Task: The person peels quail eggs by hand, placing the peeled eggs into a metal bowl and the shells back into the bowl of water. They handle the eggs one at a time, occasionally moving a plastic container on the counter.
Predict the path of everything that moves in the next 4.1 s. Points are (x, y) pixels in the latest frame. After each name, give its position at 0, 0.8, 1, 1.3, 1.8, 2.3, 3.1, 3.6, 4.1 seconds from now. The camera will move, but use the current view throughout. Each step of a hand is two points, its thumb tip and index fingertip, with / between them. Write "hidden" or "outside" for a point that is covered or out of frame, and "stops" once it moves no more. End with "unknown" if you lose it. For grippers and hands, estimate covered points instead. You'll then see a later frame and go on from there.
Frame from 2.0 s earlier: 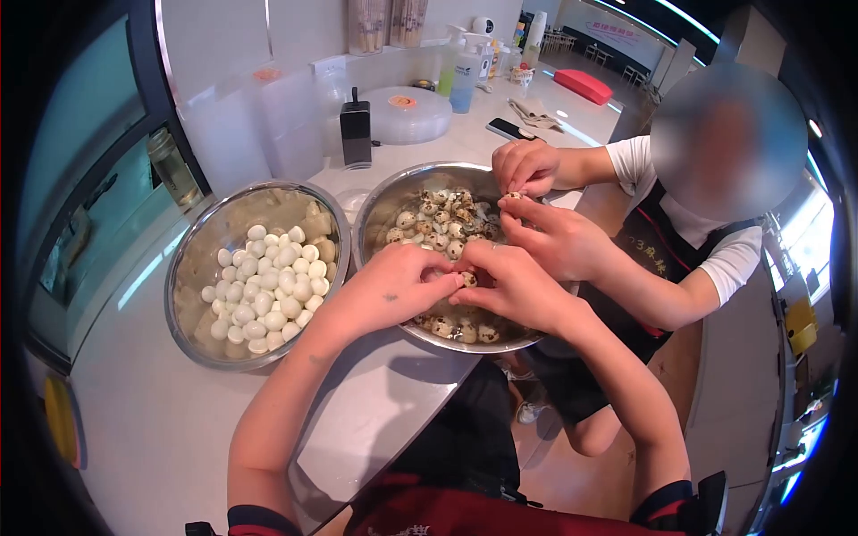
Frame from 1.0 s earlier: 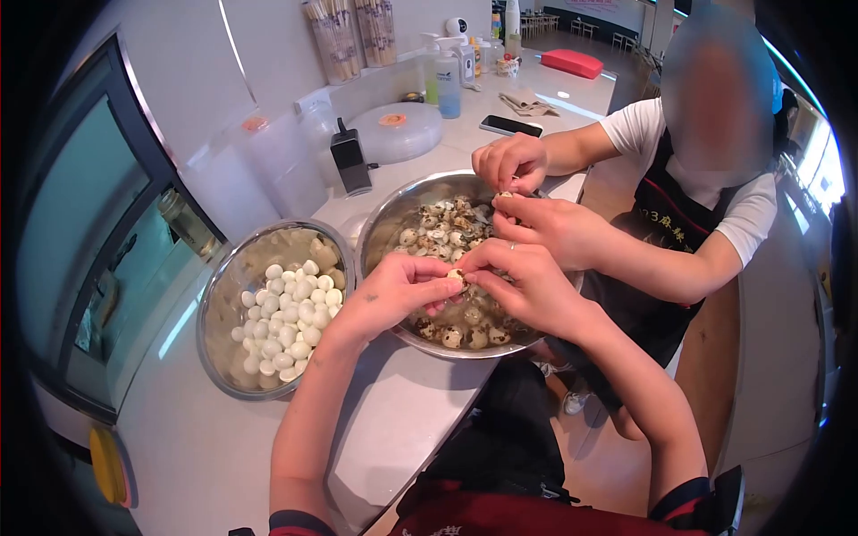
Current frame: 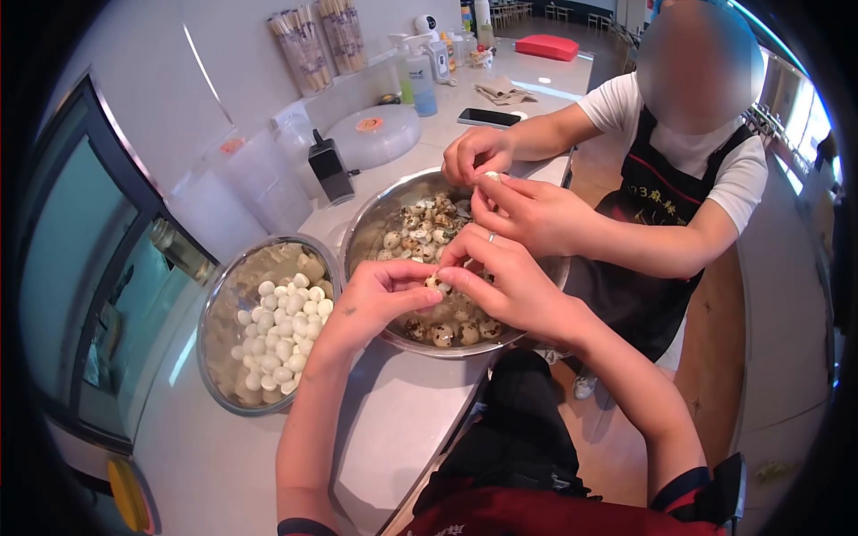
quail egg: (437, 284) (429, 272) (430, 272) (430, 274) (407, 217) (421, 246) (411, 248) (410, 247) (418, 263)
left hand: (439, 292)/(442, 272) (428, 278)/(438, 257) (428, 278)/(437, 254) (427, 279)/(436, 256) (402, 226)/(403, 206) (428, 252)/(423, 228) (402, 246)/(404, 223) (390, 233)/(409, 229) (410, 239)/(423, 233)
right hand: (449, 275)/(456, 267) (450, 279)/(440, 265) (454, 280)/(450, 267) (454, 277)/(453, 266) (438, 247)/(443, 240) (438, 233)/(437, 236) (448, 210)/(447, 214) (428, 248)/(424, 243) (423, 237)/(429, 236)

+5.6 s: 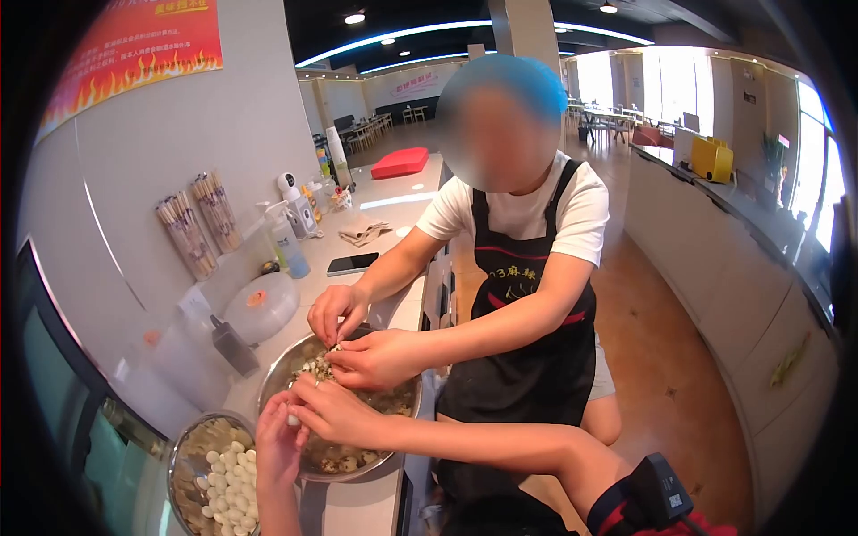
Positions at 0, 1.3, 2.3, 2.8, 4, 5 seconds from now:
left hand: (281, 401)/(289, 393) (294, 419)/(292, 395) (289, 408)/(291, 395) (287, 408)/(290, 405) (295, 412)/(297, 393) (334, 430)/(332, 414)
right hand: (294, 409)/(300, 402) (307, 385)/(308, 384) (299, 414)/(294, 398) (298, 418)/(291, 406) (305, 383)/(307, 382) (312, 382)/(310, 377)

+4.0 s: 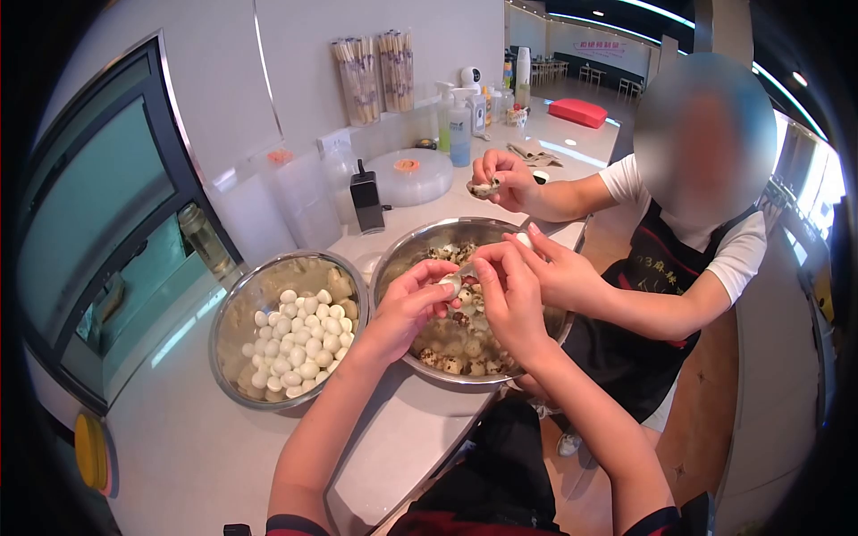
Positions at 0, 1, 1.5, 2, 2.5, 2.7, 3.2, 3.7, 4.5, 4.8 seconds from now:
left hand: (450, 288)/(456, 269) (451, 325)/(454, 308) (482, 329)/(479, 321) (469, 324)/(467, 326) (304, 299)/(295, 298) (307, 298)/(301, 293) (433, 312)/(428, 311) (458, 299)/(457, 317) (454, 293)/(463, 305) (460, 298)/(468, 305)
right hand: (479, 263)/(479, 262) (485, 265)/(484, 259) (483, 265)/(479, 258) (479, 267)/(476, 263) (453, 295)/(450, 291) (409, 322)/(410, 313) (440, 342)/(436, 306) (454, 327)/(463, 306) (471, 302)/(472, 295) (475, 299)/(476, 293)

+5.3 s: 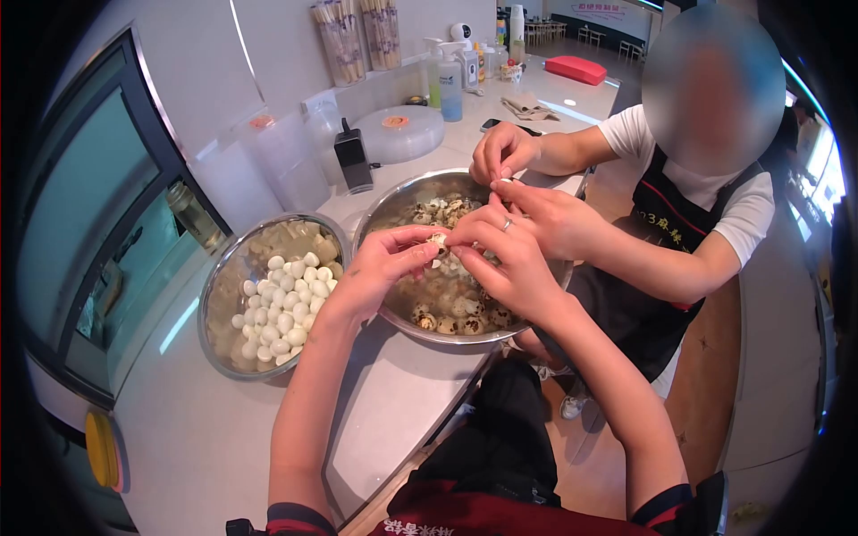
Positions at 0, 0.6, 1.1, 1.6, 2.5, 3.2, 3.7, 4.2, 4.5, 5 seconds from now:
left hand: (437, 247)/(444, 235) (423, 231)/(433, 223) (438, 242)/(445, 235) (433, 241)/(439, 236) (446, 261)/(440, 240) (431, 243)/(445, 225) (428, 244)/(442, 236) (437, 254)/(442, 238) stops
right hand: (466, 248)/(463, 241) (453, 265)/(460, 257) (455, 261)/(455, 246) (452, 261)/(456, 251) (456, 253)/(459, 244) (453, 250)/(459, 236) (451, 257)/(457, 241) (456, 250)/(459, 241) (466, 239)/(469, 234) (446, 260)/(443, 243)

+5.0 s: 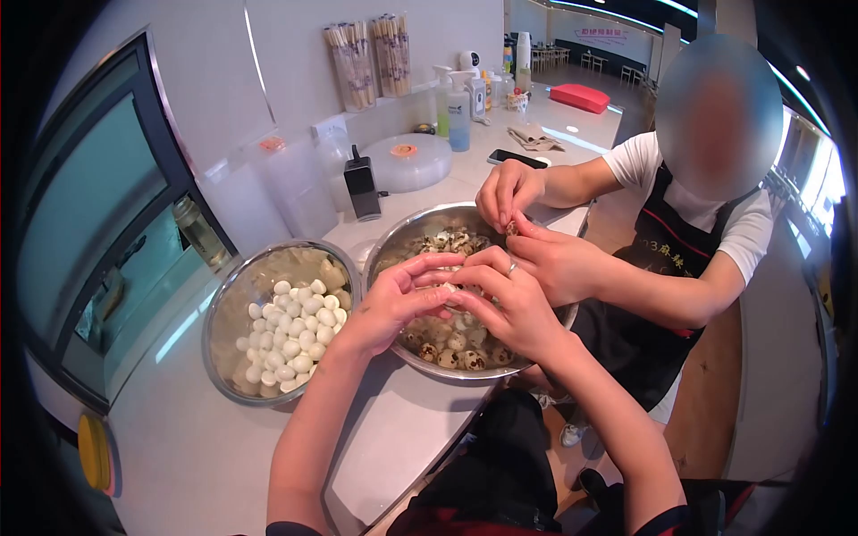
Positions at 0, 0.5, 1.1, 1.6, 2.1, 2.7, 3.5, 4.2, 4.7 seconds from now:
quail egg: (448, 289) (452, 295) (455, 286) (454, 291) (452, 286) (452, 293) (441, 280) (438, 289) (431, 283)
left hand: (449, 287)/(459, 259) (468, 299)/(470, 288) (460, 299)/(469, 269) (462, 302)/(472, 267) (458, 296)/(461, 270) (464, 297)/(469, 281) (447, 282)/(455, 262) (443, 276)/(442, 279) (433, 269)/(444, 271)
right hand: (458, 298)/(457, 281) (465, 293)/(469, 285) (483, 272)/(487, 270) (487, 264)/(490, 266) (475, 284)/(470, 271) (468, 288)/(468, 282) (489, 271)/(488, 268) (501, 264)/(501, 266) (525, 253)/(521, 250)

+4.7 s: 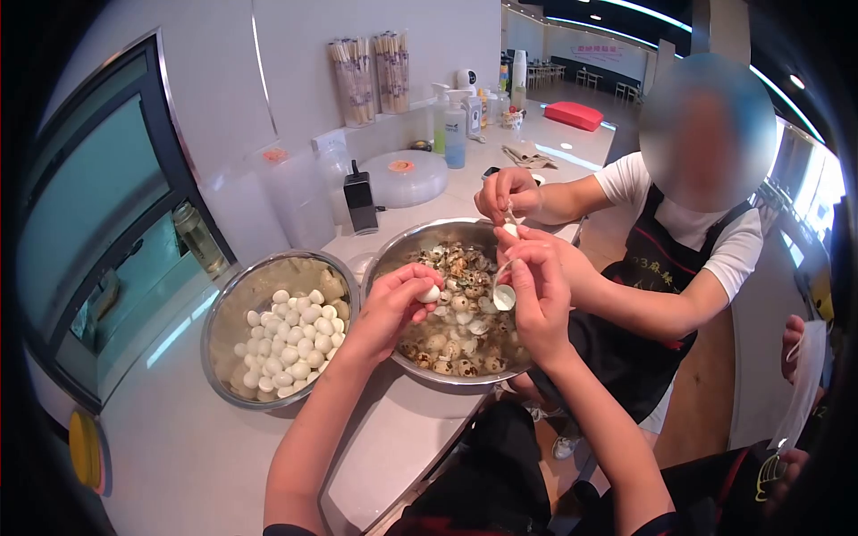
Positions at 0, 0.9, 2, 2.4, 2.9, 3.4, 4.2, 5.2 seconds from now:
quail egg: (428, 292) hidden (410, 297) hidden hidden hidden hidden hidden
left hand: (430, 279)/(440, 282) (410, 338)/(402, 338) (425, 319)/(408, 313) (301, 318)/(290, 324) (383, 285)/(380, 280) (405, 314)/(403, 304) (451, 289)/(457, 304) (438, 279)/(439, 284)
right hand: (517, 264)/(513, 261) (480, 329)/(473, 324) (468, 321)/(466, 318) (469, 320)/(465, 318) (464, 323)/(465, 318) (465, 323)/(464, 321) (448, 310)/(460, 305) (461, 294)/(458, 286)

